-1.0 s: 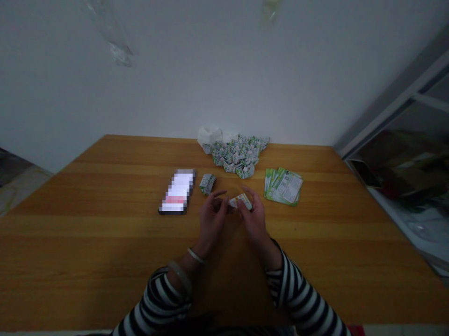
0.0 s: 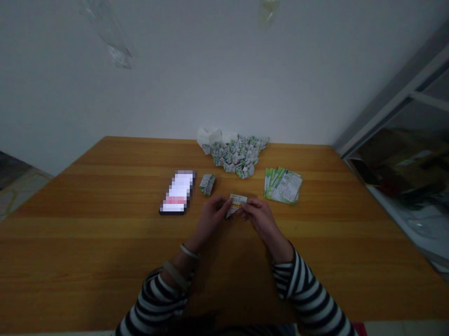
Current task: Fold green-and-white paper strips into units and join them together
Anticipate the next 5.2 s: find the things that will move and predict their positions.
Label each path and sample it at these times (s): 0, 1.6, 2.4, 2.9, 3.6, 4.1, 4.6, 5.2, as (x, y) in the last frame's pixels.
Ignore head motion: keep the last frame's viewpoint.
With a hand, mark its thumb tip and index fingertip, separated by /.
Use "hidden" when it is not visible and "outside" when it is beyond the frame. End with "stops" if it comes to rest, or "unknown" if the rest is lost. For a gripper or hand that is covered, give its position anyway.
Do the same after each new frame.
green-and-white folding paper: (236, 203) (232, 201) (229, 197) (227, 197) (232, 208) (235, 204) stops
right hand: (241, 204)/(241, 208) (237, 201)/(235, 195) (232, 207)/(226, 196) (232, 208)/(228, 196) (237, 204)/(236, 192) (240, 214)/(236, 195) (242, 203)/(239, 201) (243, 207)/(240, 205)

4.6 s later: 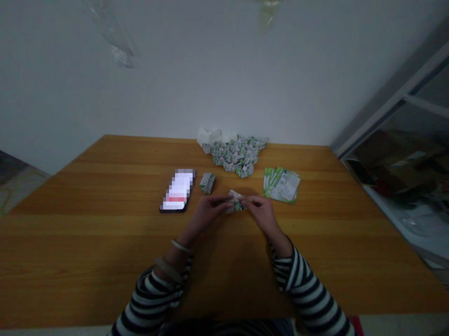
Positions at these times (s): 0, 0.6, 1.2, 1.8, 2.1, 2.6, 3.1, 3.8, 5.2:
green-and-white folding paper: (235, 202) (235, 199) (237, 200) (237, 199) (242, 199) (227, 195) (236, 195) (236, 196) (243, 202)
left hand: (232, 205)/(233, 197) (231, 207)/(235, 201) (234, 204)/(237, 200) (224, 193)/(225, 184) (238, 209)/(239, 192) (229, 196)/(228, 191) (234, 204)/(229, 186) (234, 201)/(233, 200) (241, 205)/(246, 201)
right hand: (242, 202)/(239, 199) (242, 205)/(240, 202) (237, 205)/(236, 203) (249, 196)/(247, 191) (248, 196)/(250, 189) (238, 206)/(237, 188) (250, 203)/(240, 196) (245, 200)/(243, 198) (242, 199)/(245, 183)

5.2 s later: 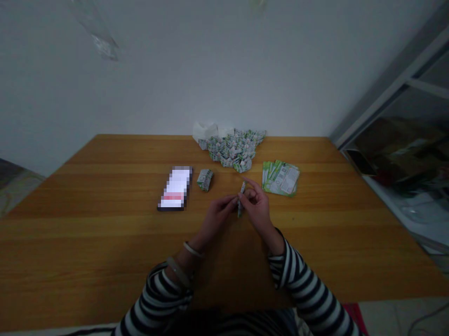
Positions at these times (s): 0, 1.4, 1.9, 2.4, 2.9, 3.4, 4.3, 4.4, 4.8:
green-and-white folding paper: (241, 198) (235, 200) (233, 201) (230, 199) (233, 203) (232, 198) (237, 190) stops
left hand: (239, 201)/(244, 196) (233, 206)/(235, 189) (235, 202)/(236, 188) (228, 194)/(231, 187) (232, 209)/(234, 206) (229, 201)/(229, 191) (234, 199)/(236, 188) stops
right hand: (240, 194)/(243, 178) (239, 203)/(235, 192) (241, 204)/(230, 194) (233, 203)/(226, 194) (234, 206)/(233, 185) (233, 203)/(231, 191) (240, 194)/(237, 190) (239, 196)/(237, 188) (238, 196)/(236, 185)

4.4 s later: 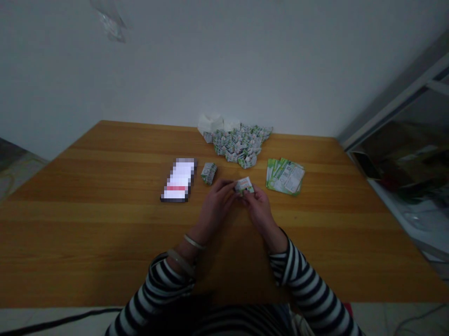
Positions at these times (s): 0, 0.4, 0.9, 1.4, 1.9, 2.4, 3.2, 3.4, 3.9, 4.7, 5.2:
green-and-white folding paper: (243, 187) (243, 186) (246, 191) (232, 190) (235, 202) (234, 202) (237, 194) stops
left hand: (238, 195)/(240, 183) (236, 197)/(239, 184) (241, 197)/(243, 186) (233, 189)/(231, 198) (237, 191)/(236, 202) (236, 192)/(236, 189) (235, 200)/(237, 191) (235, 200)/(237, 194) (236, 195)/(237, 194) (237, 198)/(237, 190) (236, 199)/(234, 197)
right hand: (243, 191)/(242, 184) (242, 192)/(240, 180) (241, 193)/(244, 185) (239, 193)/(235, 193) (239, 196)/(235, 204) (235, 199)/(234, 186) (241, 200)/(238, 191) (241, 201)/(239, 193) (243, 198)/(240, 196) stops

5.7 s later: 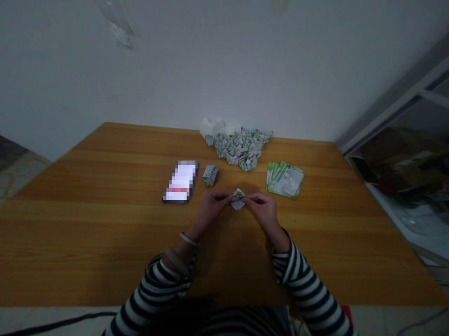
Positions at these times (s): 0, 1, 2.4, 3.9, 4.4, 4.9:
left hand: (238, 198)/(239, 197) (238, 194)/(233, 181) (237, 195)/(239, 194) (244, 203)/(247, 193) (239, 199)/(243, 189) (240, 197)/(240, 187)
right hand: (242, 199)/(243, 200) (247, 192)/(251, 190) (244, 194)/(243, 196) (241, 196)/(237, 185) (244, 197)/(239, 194) (239, 196)/(244, 192)

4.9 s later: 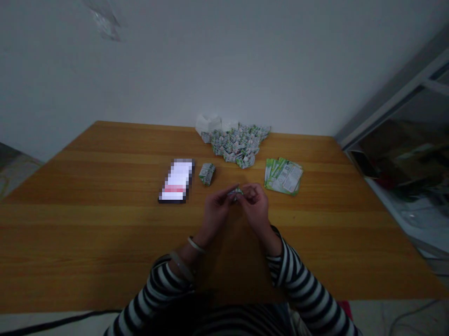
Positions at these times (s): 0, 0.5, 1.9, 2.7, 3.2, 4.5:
green-and-white folding paper: (237, 193) (235, 197) (239, 192) (239, 195) (240, 208) (236, 199)
left hand: (238, 195)/(238, 185) (235, 195)/(238, 192) (231, 187)/(234, 187) (235, 199)/(232, 190) (232, 207)/(232, 209) (231, 200)/(223, 202)
right hand: (237, 195)/(242, 190) (237, 195)/(236, 192) (249, 187)/(246, 190) (236, 202)/(234, 193) (239, 201)/(237, 202) (232, 202)/(231, 193)

